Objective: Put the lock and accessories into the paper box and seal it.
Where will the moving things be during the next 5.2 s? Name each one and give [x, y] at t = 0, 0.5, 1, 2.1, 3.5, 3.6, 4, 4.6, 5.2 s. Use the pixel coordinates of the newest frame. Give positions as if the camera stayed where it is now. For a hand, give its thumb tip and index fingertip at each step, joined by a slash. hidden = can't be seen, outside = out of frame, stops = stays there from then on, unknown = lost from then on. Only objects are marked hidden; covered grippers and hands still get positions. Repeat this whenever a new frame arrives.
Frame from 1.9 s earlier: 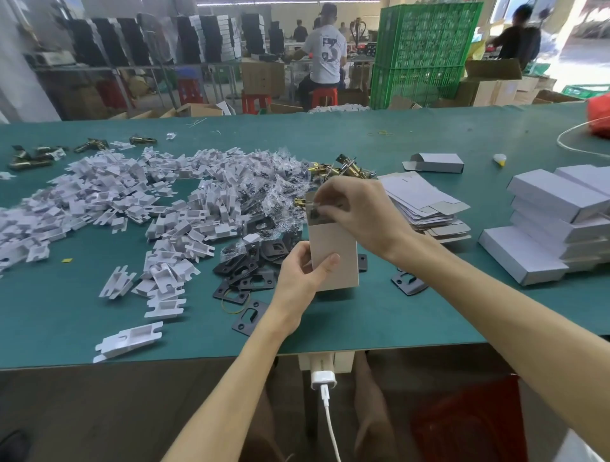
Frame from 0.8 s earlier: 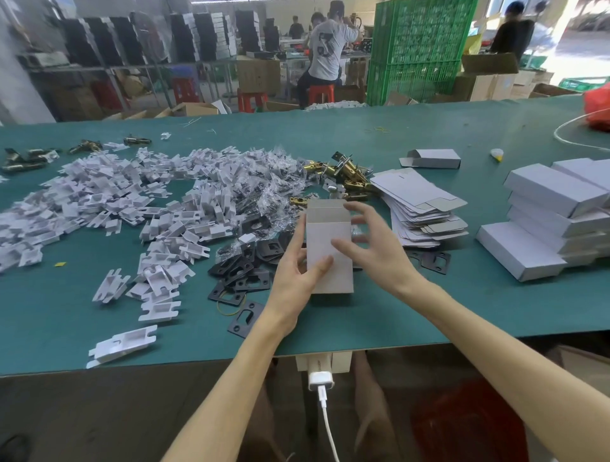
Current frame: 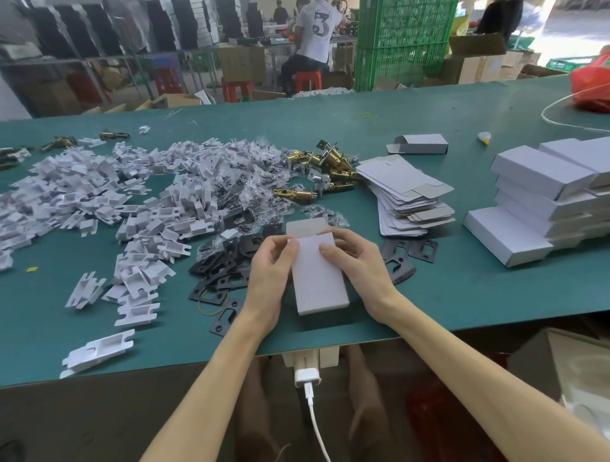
white paper box: [317, 271] [320, 275] [320, 275] [325, 250] [323, 257] [323, 257] [317, 265] [319, 264] [327, 261]
left hand: [293, 242]/[295, 243] [296, 243]/[309, 241] [295, 241]/[304, 232] [289, 234]/[297, 225] [286, 240]/[297, 233] [286, 238]/[298, 232] [282, 235]/[291, 230] [281, 236]/[296, 230] [290, 241]/[296, 225]
right hand: [322, 245]/[321, 234] [325, 242]/[318, 240] [321, 239]/[328, 236] [335, 232]/[339, 232] [334, 237]/[334, 243] [332, 238]/[333, 243] [323, 244]/[326, 247] [325, 240]/[325, 246] [333, 236]/[335, 246]

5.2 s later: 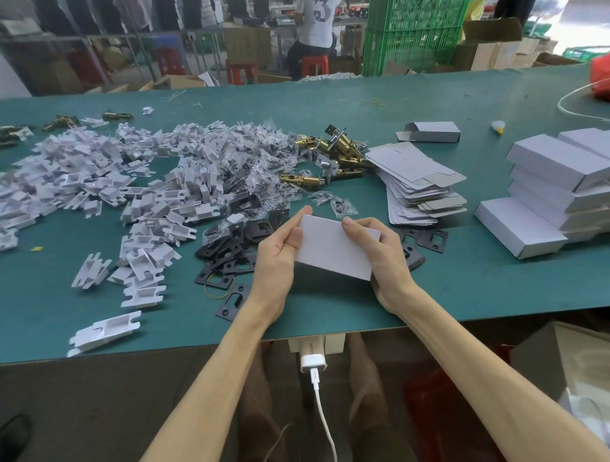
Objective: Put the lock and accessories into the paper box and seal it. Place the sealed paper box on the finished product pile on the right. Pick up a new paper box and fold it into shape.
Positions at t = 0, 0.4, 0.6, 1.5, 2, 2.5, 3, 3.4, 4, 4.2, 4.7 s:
white paper box: [336, 248] [336, 247] [336, 247] [348, 248] [524, 205] [513, 208] [530, 208] stops
white paper box: [415, 165] [415, 165] [415, 165] [415, 165] [415, 165] [415, 165] [409, 163] [404, 168] [319, 214] [308, 224] [303, 224]
left hand: [298, 226]/[304, 210] [304, 232]/[306, 211] [314, 238]/[307, 210] [314, 228]/[325, 222] [313, 235]/[333, 236] [315, 237]/[334, 238] [313, 237]/[332, 238] [311, 236]/[331, 238] [289, 210]/[313, 211] [300, 212]/[313, 208] [288, 209]/[302, 202]
right hand: [343, 222]/[344, 233] [341, 222]/[342, 234] [340, 222]/[343, 234] [337, 266]/[340, 221] [503, 212]/[527, 198] [510, 225]/[505, 190] [404, 187]/[424, 158] [410, 198]/[423, 189] [356, 219]/[345, 222] [337, 238]/[324, 243] [346, 237]/[331, 235]

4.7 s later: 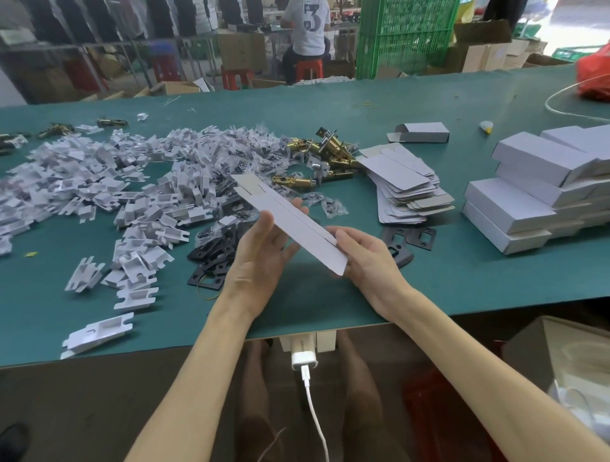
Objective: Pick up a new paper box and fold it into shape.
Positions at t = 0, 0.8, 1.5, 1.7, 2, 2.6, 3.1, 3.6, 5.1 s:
white paper box: [292, 224] [304, 226] [287, 220] [283, 222] [283, 225] [283, 230] [296, 236] [299, 241] [326, 256]
left hand: [274, 209]/[291, 202] [284, 227]/[287, 225] [297, 220]/[308, 213] [302, 225]/[309, 214] [289, 220]/[301, 209] [288, 209]/[293, 212] [295, 229]/[300, 224] [288, 220]/[301, 223] [310, 235]/[308, 218]
right hand: [335, 236]/[321, 234] [333, 247]/[327, 235] [331, 247]/[319, 237] [330, 247]/[317, 237] [321, 242]/[316, 241] [322, 237]/[313, 238] [319, 248]/[316, 252] [330, 234]/[321, 259] [332, 231]/[339, 207]

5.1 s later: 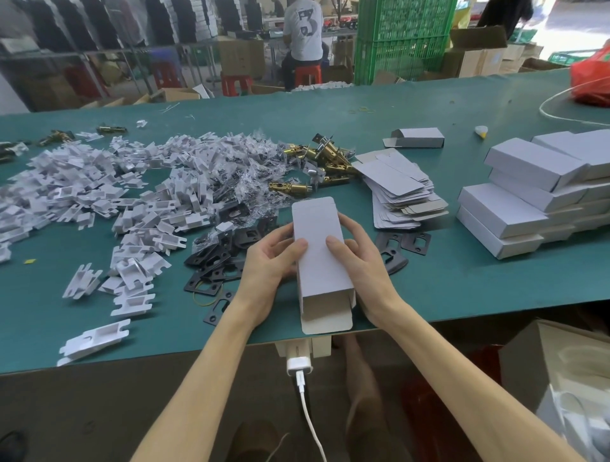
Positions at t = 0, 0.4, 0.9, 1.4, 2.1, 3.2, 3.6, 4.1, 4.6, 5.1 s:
white paper box: [321, 262] [320, 269] [322, 274] [321, 272] [327, 276] [319, 221] [321, 220] [322, 230] [320, 234] [320, 239]
left hand: [305, 241]/[303, 224] [295, 238]/[300, 233] [300, 242]/[304, 226] [300, 243]/[305, 225] [305, 240]/[310, 230] [281, 229]/[284, 211] [287, 239]/[287, 219] [271, 234]/[284, 221] [271, 231]/[269, 212] [271, 233]/[272, 218]
right hand: [326, 237]/[333, 213] [324, 242]/[322, 230] [322, 245]/[320, 232] [324, 243]/[324, 231] [324, 243]/[326, 231] [360, 221]/[336, 227] [377, 213]/[343, 215] [358, 223]/[343, 225] [334, 238]/[329, 236] [329, 241]/[326, 231]

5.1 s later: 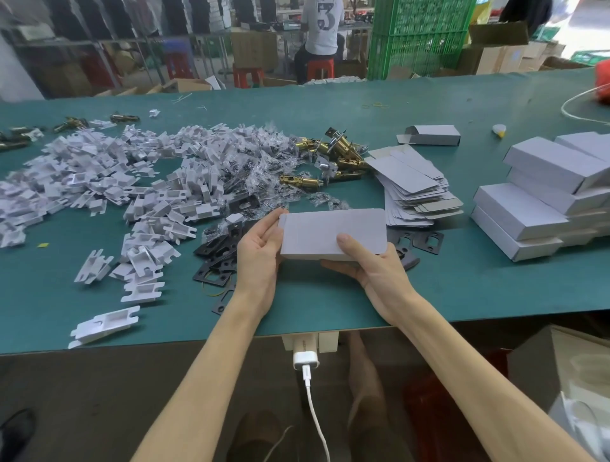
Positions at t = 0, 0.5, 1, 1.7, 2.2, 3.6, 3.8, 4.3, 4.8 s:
white paper box: [331, 234] [327, 237] [330, 234] [330, 235] [328, 233] [326, 219] [315, 214] [270, 196] [280, 200]
brass door latch: [302, 181] [302, 181] [302, 181] [302, 181] [302, 181] [302, 181] [302, 181] [302, 181] [313, 170]
left hand: [281, 226]/[282, 211] [276, 225]/[275, 221] [276, 225]/[284, 211] [286, 230]/[286, 205] [292, 229]/[287, 201] [338, 248]/[333, 240] [330, 231]/[323, 226] [288, 199]/[289, 204] [288, 199]/[296, 204]
right hand: [341, 236]/[337, 226] [337, 241]/[329, 234] [338, 238]/[333, 231] [337, 239]/[334, 235] [333, 236]/[327, 234] [332, 241]/[334, 228] [337, 240]/[337, 226] [335, 227]/[332, 211] [292, 187]/[294, 182]

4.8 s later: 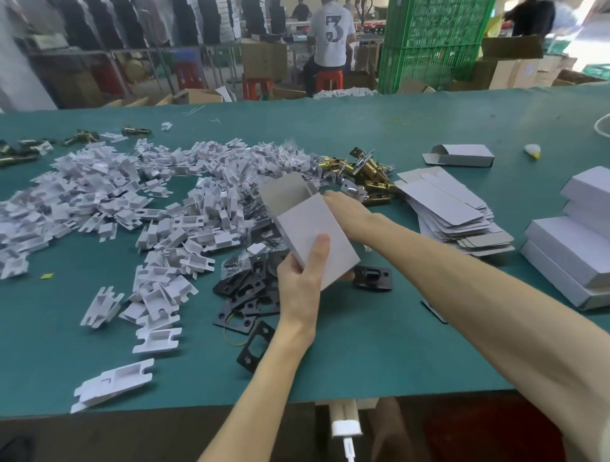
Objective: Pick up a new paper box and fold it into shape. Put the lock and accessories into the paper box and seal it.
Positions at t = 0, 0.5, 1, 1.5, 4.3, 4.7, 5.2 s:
white paper box: [314, 235] [333, 239] [356, 249] [356, 268] [356, 270] [355, 266] [353, 265]
brass door latch: [349, 202] [359, 190] [373, 184] hidden hidden hidden hidden
small clear bag of screws: hidden hidden hidden hidden [264, 197] [364, 214] hidden
left hand: [325, 237]/[331, 239] [356, 254]/[346, 249] [372, 267]/[358, 252] [376, 275]/[359, 258] [367, 273]/[357, 257] [375, 272]/[356, 253] [372, 271]/[355, 253]
right hand: [320, 214]/[320, 208] [355, 201]/[359, 194] [365, 170]/[373, 142] [332, 231]/[338, 228] [275, 194]/[273, 181] [366, 215]/[367, 196] [365, 215]/[363, 218]

